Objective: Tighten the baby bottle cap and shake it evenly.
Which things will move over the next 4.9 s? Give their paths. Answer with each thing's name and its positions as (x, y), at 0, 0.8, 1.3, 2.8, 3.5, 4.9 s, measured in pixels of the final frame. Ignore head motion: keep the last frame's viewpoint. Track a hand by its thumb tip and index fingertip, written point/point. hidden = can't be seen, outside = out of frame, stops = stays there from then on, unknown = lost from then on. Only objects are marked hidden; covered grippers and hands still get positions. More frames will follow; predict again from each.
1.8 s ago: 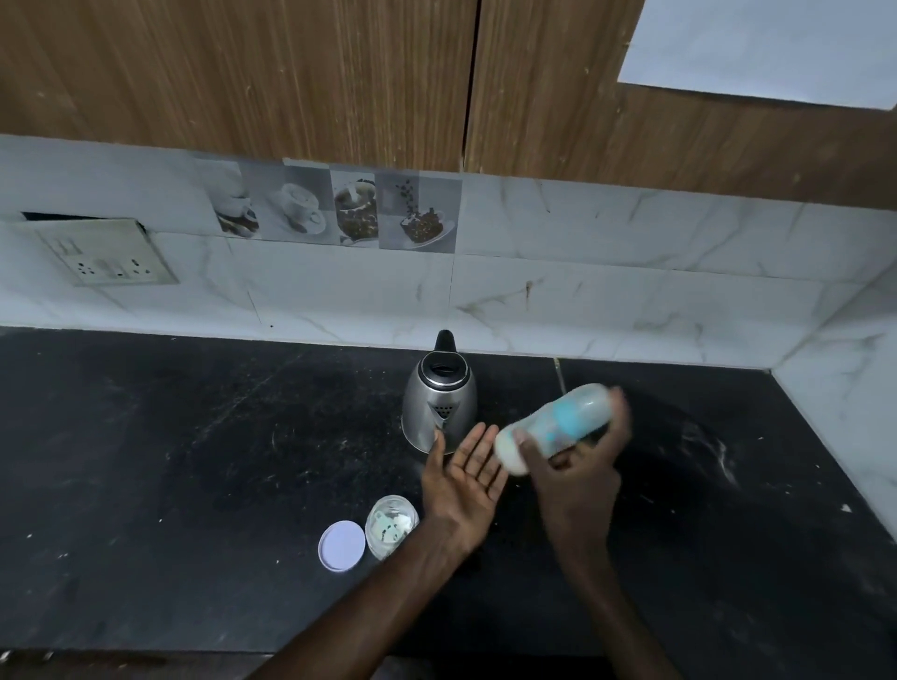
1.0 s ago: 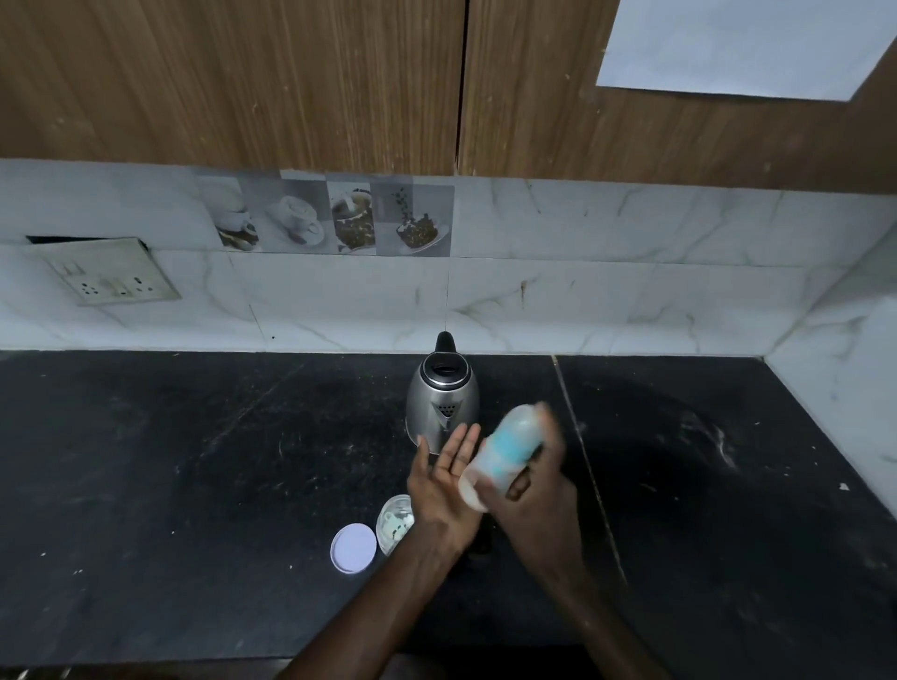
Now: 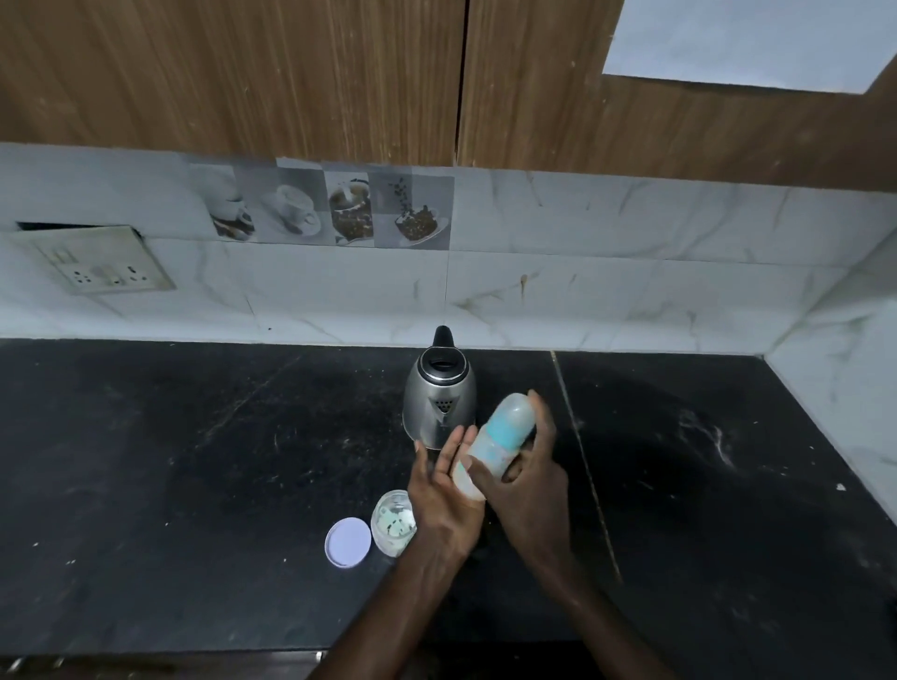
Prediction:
baby bottle with blue collar: (493, 446) (500, 469) (608, 404) (499, 481) (534, 451) (486, 481)
left hand: (434, 436)/(472, 436) (448, 442)/(486, 441) (448, 439)/(488, 435) (452, 448)/(489, 448) (431, 447)/(471, 446) (443, 444)/(480, 445)
right hand: (474, 457)/(544, 392) (487, 483)/(534, 417) (567, 417)/(649, 384) (474, 505)/(527, 427) (514, 466)/(580, 415) (472, 503)/(521, 431)

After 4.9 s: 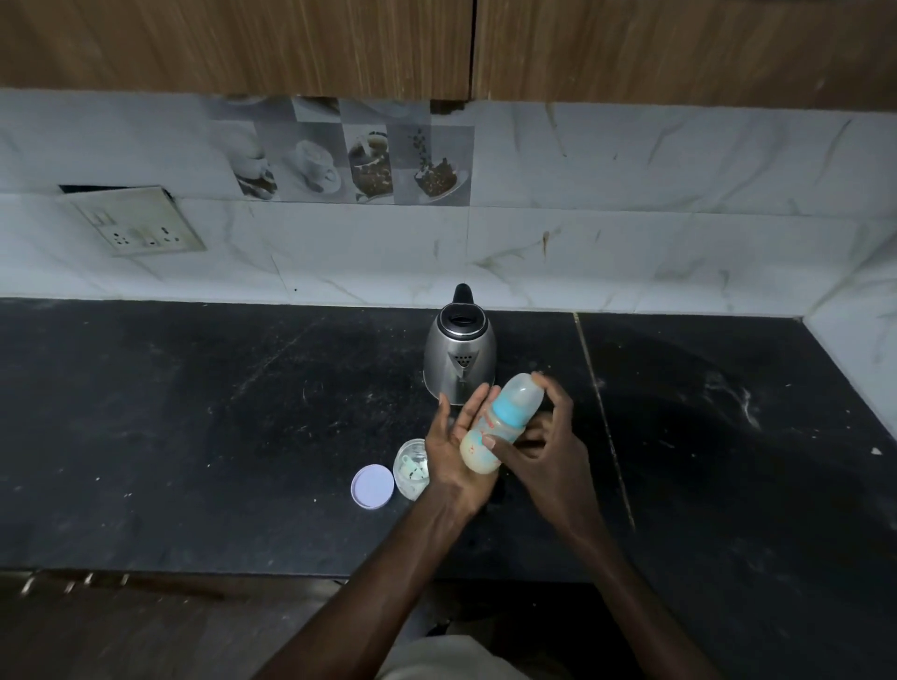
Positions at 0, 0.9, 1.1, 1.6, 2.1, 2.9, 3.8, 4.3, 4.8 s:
baby bottle with blue collar: (500, 423) (505, 416) (494, 435) (595, 388) (509, 445) (540, 412) (611, 403) (536, 436) (595, 400)
left hand: (461, 392)/(497, 396) (446, 408)/(486, 404) (469, 416)/(495, 403) (469, 409)/(502, 400) (467, 406)/(501, 399) (459, 409)/(498, 406) (475, 398)/(516, 396) (485, 398)/(526, 398) (465, 394)/(504, 391)
right hand: (487, 444)/(535, 376) (490, 426)/(551, 361) (477, 455)/(523, 381) (553, 408)/(644, 353) (492, 473)/(547, 393) (526, 426)/(589, 364) (570, 417)/(666, 383) (525, 462)/(566, 371) (555, 413)/(645, 364)

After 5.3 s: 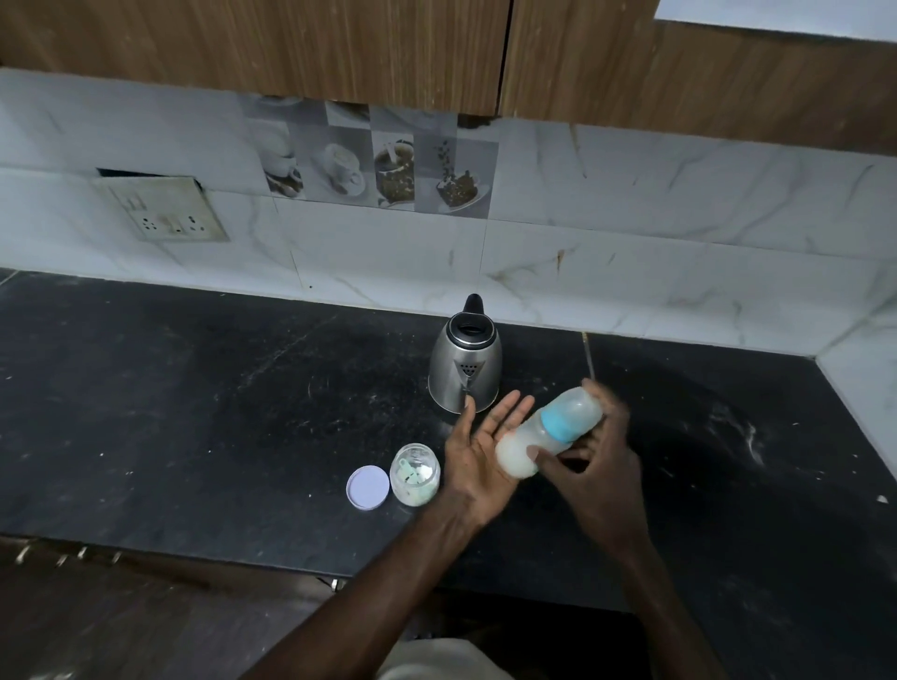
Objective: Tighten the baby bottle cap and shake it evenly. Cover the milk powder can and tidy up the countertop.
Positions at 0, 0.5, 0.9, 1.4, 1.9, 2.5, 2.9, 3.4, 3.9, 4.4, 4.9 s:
baby bottle with blue collar: (548, 432) (569, 432) (541, 429) (589, 388) (551, 424) (508, 458) (504, 466) (499, 467) (494, 471) stops
round lavender jar lid: (367, 488) (367, 488) (367, 488) (367, 488) (367, 488) (367, 488) (367, 488) (367, 488) (367, 488) (371, 485) (399, 428)
left hand: (480, 401)/(519, 406) (481, 403)/(519, 408) (495, 399)/(532, 405) (481, 383)/(515, 388) (526, 462)/(548, 416) (522, 495)/(509, 471) (520, 485)/(501, 468) (507, 483)/(497, 483) (442, 456)/(450, 406) (385, 515)/(378, 461) (418, 443)/(397, 421)
right hand: (533, 451)/(589, 382) (551, 444)/(621, 389) (517, 455)/(573, 390) (556, 412)/(637, 367) (553, 447)/(578, 388) (493, 470)/(504, 438) (493, 481)/(496, 442) (497, 480)/(494, 444) (488, 488)/(498, 457) (477, 488)/(502, 459) (433, 434)/(450, 409)

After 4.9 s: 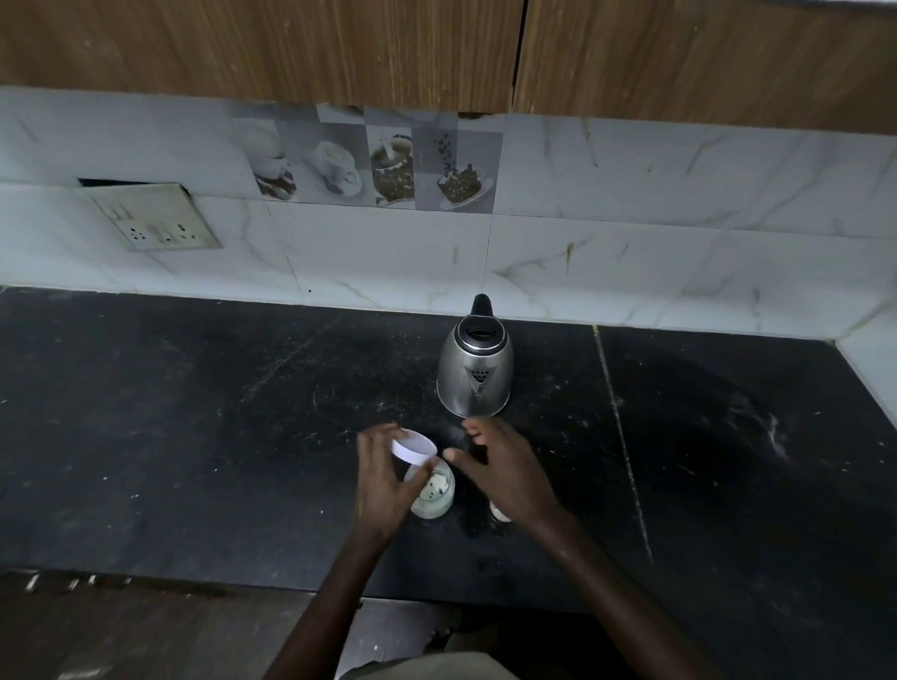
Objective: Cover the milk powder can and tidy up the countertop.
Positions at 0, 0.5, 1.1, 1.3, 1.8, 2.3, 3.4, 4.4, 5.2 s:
round lavender jar lid: (412, 446) (430, 472) (427, 486) (434, 484) (430, 485) (428, 484) (431, 480) stops
left hand: (433, 461)/(409, 437) (456, 517)/(412, 450) (450, 506)/(423, 461) (459, 526)/(428, 466) (457, 521)/(428, 466) (455, 520)/(422, 462) (454, 517)/(427, 459) (450, 524)/(425, 462) (460, 523)/(441, 463)
right hand: (448, 452)/(465, 422) (431, 497)/(429, 449) (425, 494)/(422, 457) (429, 476)/(452, 450) (434, 498)/(432, 456) (430, 494)/(433, 454) (416, 501)/(437, 475) (425, 498)/(426, 459) (425, 498)/(430, 460)

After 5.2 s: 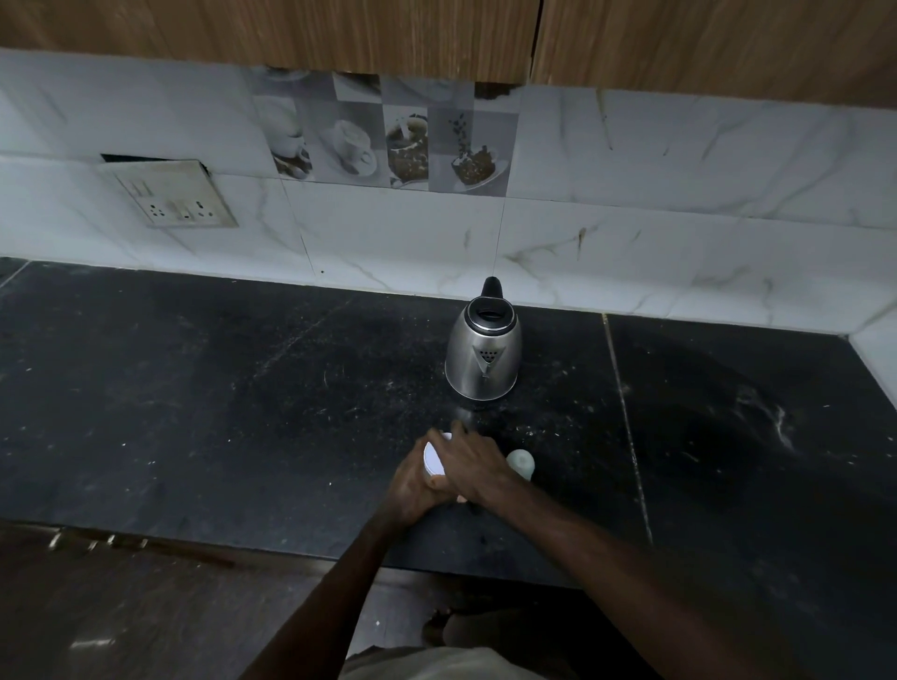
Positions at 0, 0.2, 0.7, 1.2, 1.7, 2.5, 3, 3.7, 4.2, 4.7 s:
baby bottle with blue collar: (519, 467) (519, 467) (519, 467) (519, 467) (515, 474) (512, 478) (513, 478) (505, 435) (500, 408) (498, 410)
clear milk powder jar: (443, 465) (441, 468) (444, 467) (452, 471) (453, 474) (463, 420) (462, 412) stops
round lavender jar lid: (442, 454) (440, 455) (443, 453) (452, 458) (454, 461) (463, 407) (462, 398) stops
left hand: (465, 497)/(448, 440) (462, 495)/(439, 449) (457, 498)/(446, 445) (472, 505)/(441, 446) (464, 505)/(444, 447) (476, 441)/(453, 398) (468, 435)/(448, 392) (469, 435)/(453, 392) (469, 434)/(454, 390) (467, 434)/(431, 382)
right hand: (431, 472)/(437, 436) (441, 478)/(432, 436) (446, 477)/(440, 433) (551, 466)/(554, 437) (507, 496)/(519, 463) (504, 498)/(521, 468) (504, 500)/(522, 469) (499, 458)/(515, 431) (493, 431)/(508, 407) (500, 433)/(522, 399)

